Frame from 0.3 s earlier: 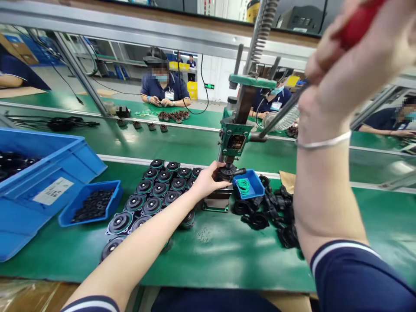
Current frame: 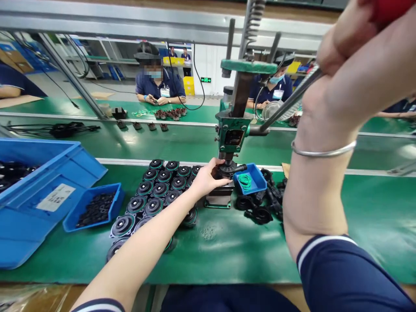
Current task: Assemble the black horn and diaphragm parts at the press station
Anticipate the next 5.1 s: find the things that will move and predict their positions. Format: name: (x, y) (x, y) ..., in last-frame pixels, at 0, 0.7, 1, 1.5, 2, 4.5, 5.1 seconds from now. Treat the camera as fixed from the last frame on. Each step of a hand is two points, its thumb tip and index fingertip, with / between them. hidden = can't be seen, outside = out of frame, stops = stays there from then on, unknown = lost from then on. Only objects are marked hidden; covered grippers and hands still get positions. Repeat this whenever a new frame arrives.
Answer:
press lever with red knob: hidden (343, 10) outside (317, 8) outside hidden hidden
round black housing with green seal: (223, 173) (220, 175) (219, 174) (219, 174) (263, 229) hidden hidden
black horn cover with spout: (228, 167) (227, 170) (226, 170) (226, 169) (270, 228) hidden hidden
round black housing with green seal: (189, 217) (189, 217) (189, 217) (189, 217) hidden (190, 216) (234, 234)
black horn cover with spout: hidden hidden hidden hidden hidden (283, 237) (261, 223)
left hand: (231, 183)/(224, 165) (230, 181)/(221, 165) (230, 181)/(221, 166) (229, 183)/(219, 167) (256, 232)/(266, 221) (189, 223)/(195, 202) (238, 252)/(235, 218)

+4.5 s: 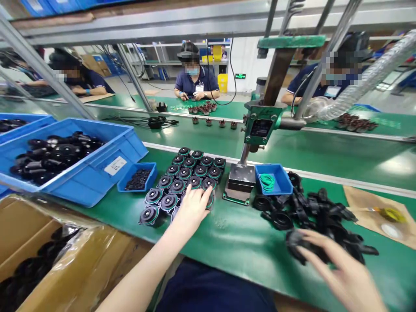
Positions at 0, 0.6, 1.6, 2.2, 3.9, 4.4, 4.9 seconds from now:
round black housing with green seal: (205, 199) (245, 224) (235, 225) (235, 226) (239, 161) stops
black horn cover with spout: (302, 245) (277, 224) (249, 225) (248, 227) (248, 160) stops
left hand: (204, 205)/(212, 188) (247, 245)/(249, 212) (249, 246)/(246, 216) (248, 246)/(246, 216) (250, 176)/(247, 156) stops
right hand: (307, 257)/(304, 243) (277, 226)/(277, 222) (249, 232)/(247, 222) (248, 234)/(247, 222) unknown

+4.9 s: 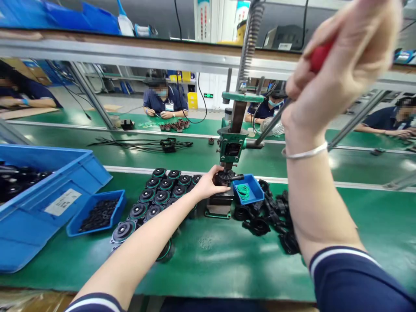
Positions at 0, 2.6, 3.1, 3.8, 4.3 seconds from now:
round black housing with green seal: (165, 250) (163, 246) (214, 240) stops
black horn cover with spout: hidden hidden (243, 239) (215, 222) (214, 222)
left hand: (230, 190)/(224, 172) (170, 254)/(160, 233) (215, 255)/(209, 224) (225, 249)/(220, 225) (223, 250)/(221, 224)

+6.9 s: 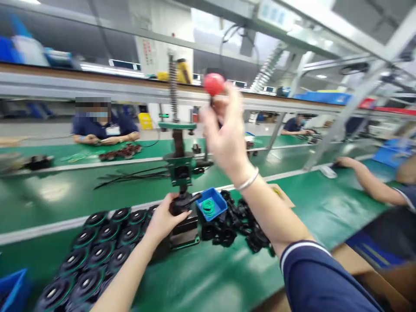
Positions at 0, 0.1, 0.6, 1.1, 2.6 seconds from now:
press lever with red knob: (214, 84) (203, 84) (203, 84) (203, 84) hidden
round black housing with green seal: (179, 207) (187, 223) (300, 210) (335, 194) hidden
black horn cover with spout: (185, 200) (192, 218) (304, 204) (341, 189) hidden
left hand: (188, 213)/(181, 201) (187, 223)/(181, 210) (232, 272)/(238, 246) (232, 284)/(243, 265) (202, 301)/(193, 260)
right hand: (202, 123)/(206, 95) (191, 200)/(193, 167) (293, 207)/(301, 204) (288, 201)/(287, 199) (224, 283)/(223, 269)

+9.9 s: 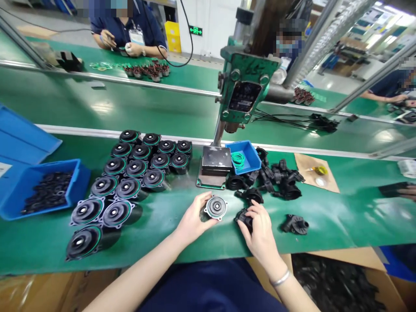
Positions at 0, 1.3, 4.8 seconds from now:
round black housing with green seal: (216, 207) (207, 211) (221, 150)
black horn cover with spout: (246, 219) (217, 206) (226, 144)
left hand: (218, 221)/(211, 194) (220, 222)/(215, 197) (231, 158)/(221, 137)
right hand: (241, 221)/(244, 216) (215, 210)/(215, 201) unknown

